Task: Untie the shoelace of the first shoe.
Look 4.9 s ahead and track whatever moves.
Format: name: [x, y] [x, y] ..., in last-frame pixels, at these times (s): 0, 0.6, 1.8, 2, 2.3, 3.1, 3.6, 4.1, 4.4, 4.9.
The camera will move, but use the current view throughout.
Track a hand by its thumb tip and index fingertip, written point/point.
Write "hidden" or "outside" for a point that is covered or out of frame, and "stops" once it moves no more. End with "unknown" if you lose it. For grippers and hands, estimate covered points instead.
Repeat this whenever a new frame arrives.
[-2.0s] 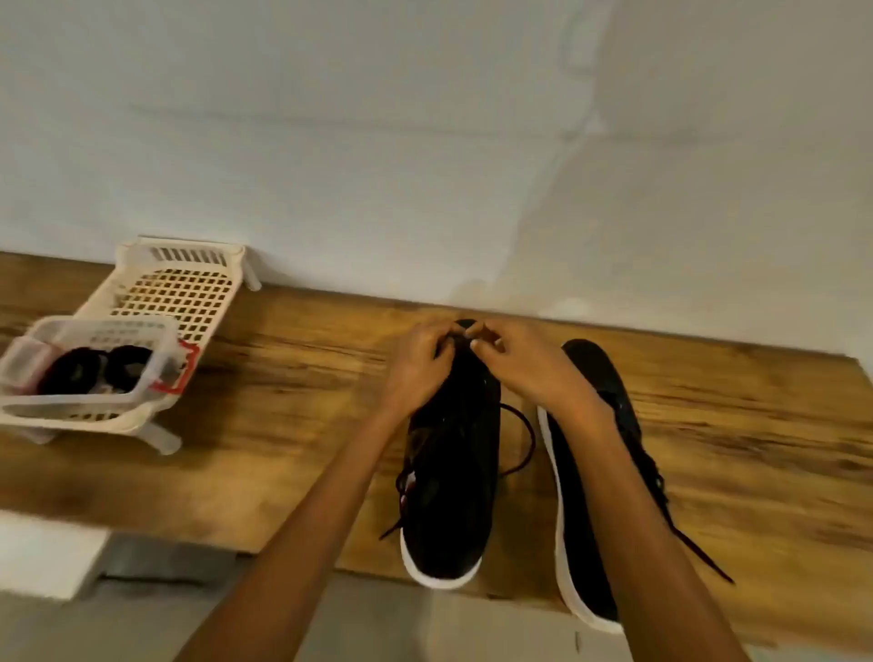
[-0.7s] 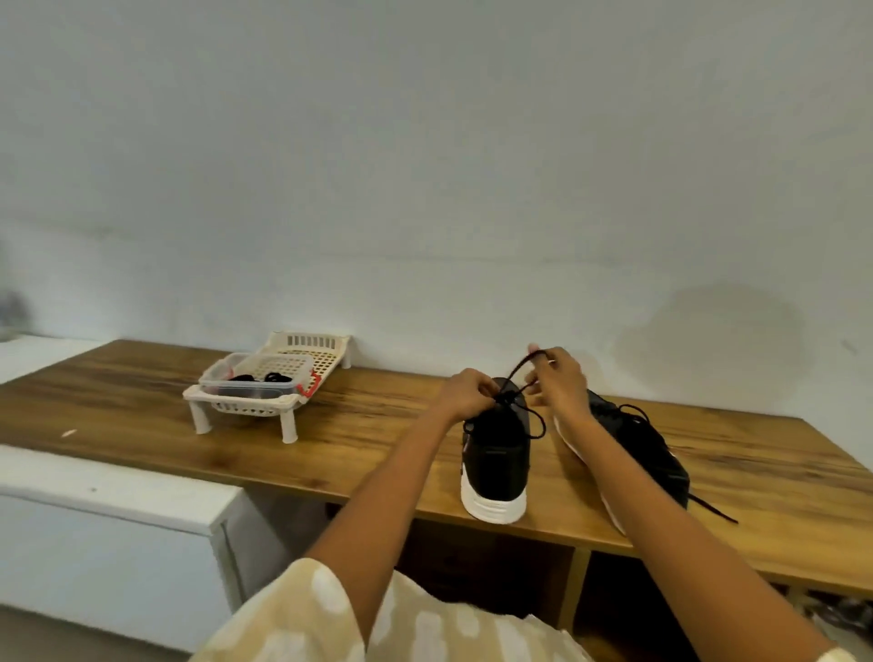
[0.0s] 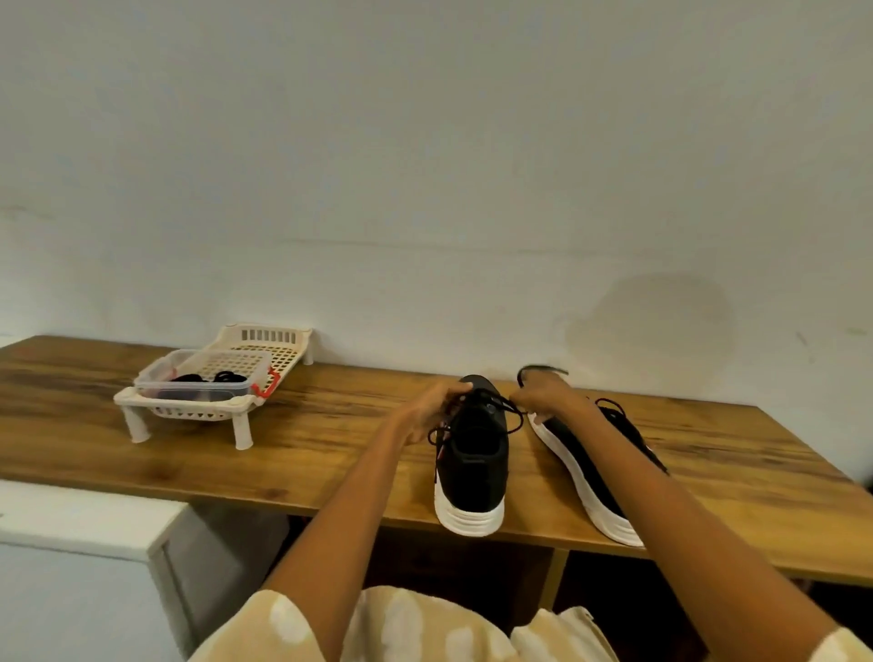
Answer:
black shoelace: [502, 400] [483, 408] [481, 403] [489, 406] [487, 402] [476, 399] [478, 394] [472, 389] [475, 394] [469, 375]
left hand: [472, 389]/[474, 404] [472, 388]/[467, 398] [471, 382]/[471, 382] [485, 371]/[487, 370] [476, 375]/[478, 363] [468, 389]/[476, 375] [471, 385]/[471, 381] [467, 380]/[471, 388] [468, 377]/[472, 378] [468, 374]/[462, 374]
right hand: [514, 396]/[524, 399] [468, 396]/[465, 391] [474, 388]/[467, 386] [478, 392]/[477, 396] [476, 388]/[472, 388] [473, 384]/[474, 383] [471, 386]/[467, 381] [473, 377]/[479, 375] [471, 374]/[469, 367] [467, 358]/[464, 367]

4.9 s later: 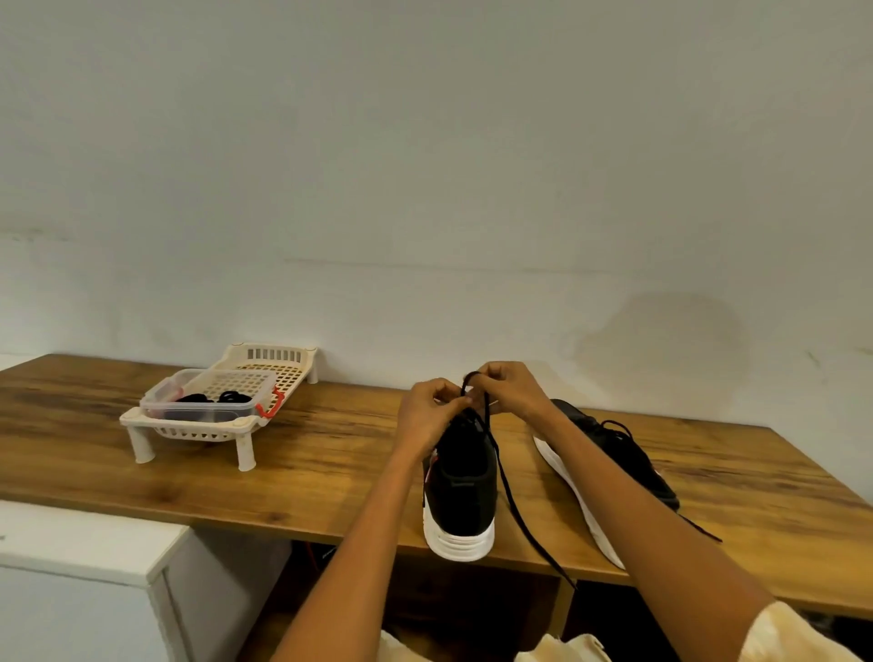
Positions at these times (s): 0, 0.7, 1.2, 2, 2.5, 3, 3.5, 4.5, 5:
left hand: [472, 396]/[467, 396] [462, 403]/[452, 393] [459, 408]/[450, 398] [463, 401]/[464, 400] [457, 401]/[461, 417] [458, 398]/[458, 380] [453, 394]/[444, 384] [441, 396]/[446, 389] [438, 384]/[450, 369]
right hand: [471, 380]/[468, 389] [466, 406]/[463, 403] [465, 410]/[464, 409] [468, 408]/[467, 403] [480, 403]/[475, 412] [472, 393]/[472, 395] [460, 382]/[460, 384] [476, 393]/[485, 406] [512, 351]/[505, 359]

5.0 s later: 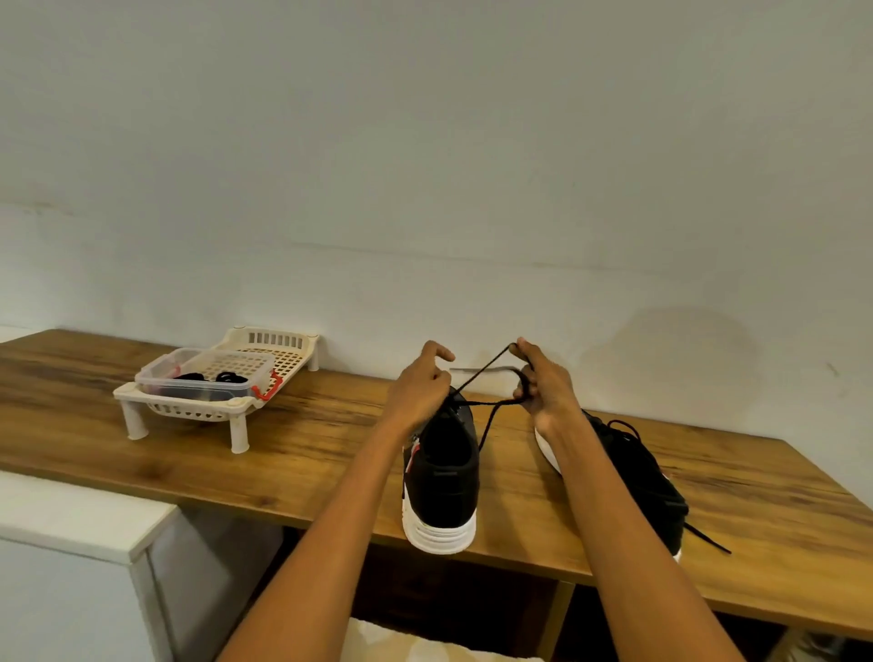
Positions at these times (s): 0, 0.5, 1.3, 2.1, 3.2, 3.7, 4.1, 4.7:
black shoelace: [477, 390] [453, 394] [440, 390] [479, 406] [436, 408] [448, 403] [442, 400] [464, 392]
left hand: [439, 373]/[452, 359] [380, 314]/[374, 317] [424, 375]/[424, 382] [422, 390]/[424, 392] [433, 403]/[432, 409] [436, 413]/[433, 419] stops
right hand: [518, 343]/[510, 351] [547, 363]/[542, 344] [456, 393]/[452, 403] [570, 386]/[584, 365] [435, 408]/[432, 407] [457, 390]/[454, 395] [440, 403]/[424, 390] [487, 373]/[489, 388]

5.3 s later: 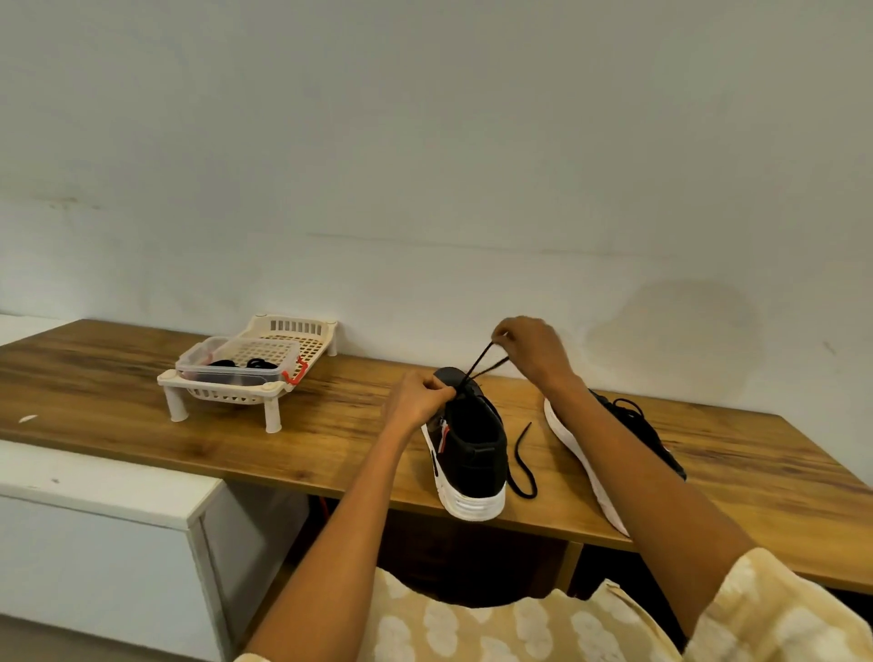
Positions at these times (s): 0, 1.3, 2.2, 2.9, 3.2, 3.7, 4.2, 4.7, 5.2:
black shoelace: [477, 366] [503, 421] [486, 409] [463, 391] [462, 390] [459, 386] [462, 382] [463, 389] [470, 387]
left hand: [454, 391]/[452, 400] [452, 384]/[459, 383] [454, 378]/[455, 396] [451, 373]/[453, 384] [440, 378]/[451, 382] [450, 371]/[458, 380] [460, 371]/[460, 380] [446, 379]/[449, 378] [464, 373]/[457, 382]
right hand: [498, 337]/[495, 339] [478, 369]/[468, 362] [453, 379]/[461, 401] [479, 402]/[473, 392] [467, 369]/[473, 395] [464, 385]/[460, 386] [466, 382]/[468, 381] [475, 386]/[476, 392] [479, 384]/[481, 393]

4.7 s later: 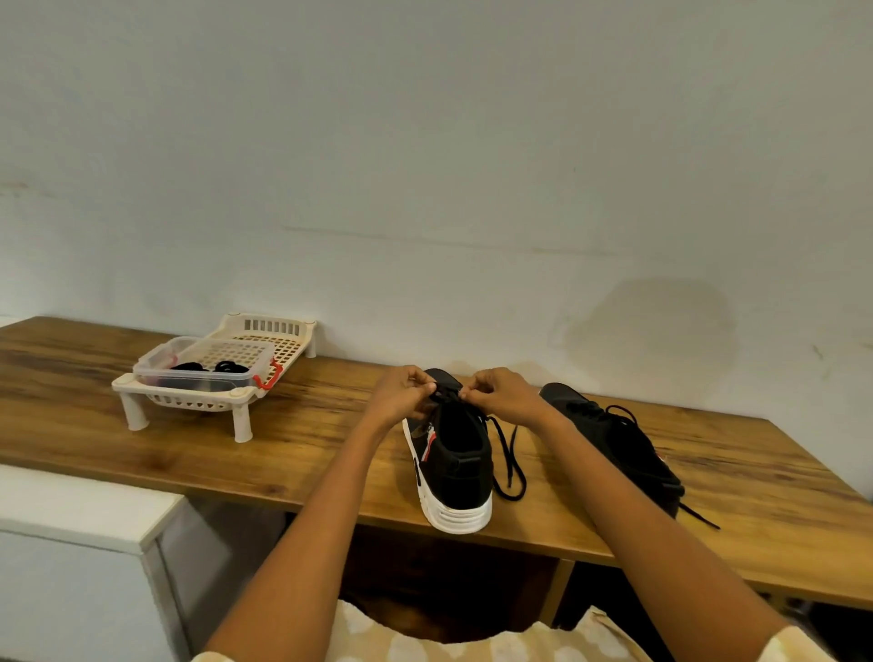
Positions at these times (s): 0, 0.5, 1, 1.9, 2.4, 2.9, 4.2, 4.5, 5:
black shoelace: [449, 394] [456, 392] [446, 390] [534, 354] [457, 389] [440, 378] [440, 377] [444, 358] [418, 397]
left hand: [430, 384]/[433, 383] [449, 378]/[442, 387] [441, 376]/[439, 384] [459, 374]/[442, 399] [454, 378]/[452, 392] [421, 342]/[427, 356] [445, 361]/[446, 362] [453, 367]/[460, 375] [408, 375]/[416, 384]
right hand: [462, 392]/[462, 398] [466, 389]/[468, 398] [452, 385]/[447, 388] [542, 286]/[522, 277] [452, 381]/[457, 382] [453, 389]/[451, 386] [451, 383]/[455, 387] [447, 340]/[450, 348] [464, 396]/[459, 388]

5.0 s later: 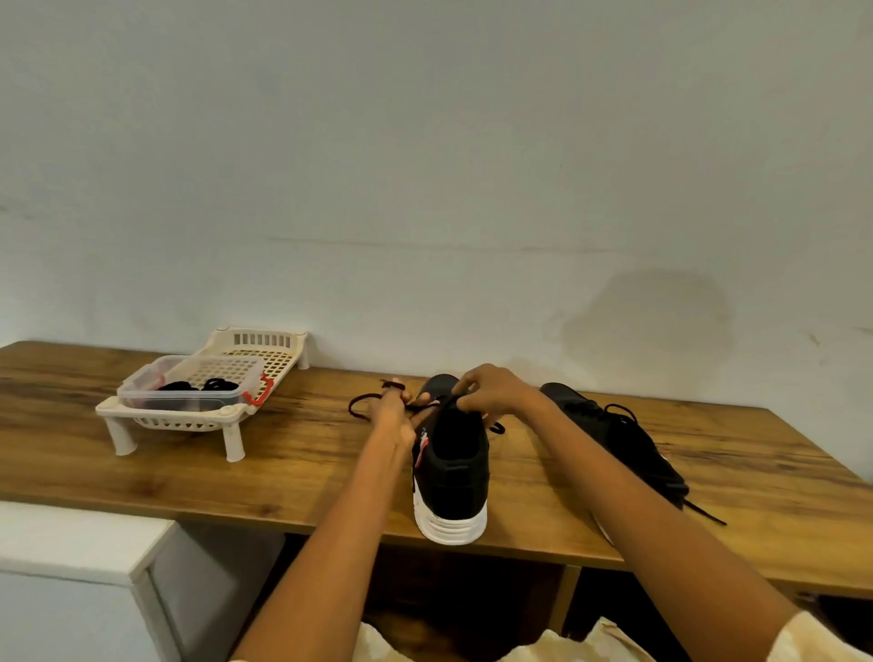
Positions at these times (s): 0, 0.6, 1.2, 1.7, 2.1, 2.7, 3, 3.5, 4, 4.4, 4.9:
black shoelace: [413, 405] [436, 396] [462, 375] [469, 352] [462, 359] [508, 415] [501, 427] [468, 401] [445, 390] [444, 369] [446, 386]
left hand: [402, 383]/[410, 392] [446, 413]/[443, 378] [457, 374]/[454, 379] [454, 379]/[458, 396] [458, 345]/[461, 345] [442, 394]/[447, 394] [429, 391]/[443, 400] [442, 382]/[455, 389] [432, 361]/[437, 364] [455, 381]/[463, 387] [442, 375]/[451, 378]
right hand: [460, 403]/[455, 394] [449, 389]/[448, 376] [463, 373]/[454, 396] [476, 289]/[470, 298] [440, 384]/[444, 402] [505, 376]/[510, 388] [455, 375]/[458, 384] [445, 372]/[459, 377] [450, 390]/[454, 398] [432, 327]/[436, 337] [468, 398]/[466, 401]

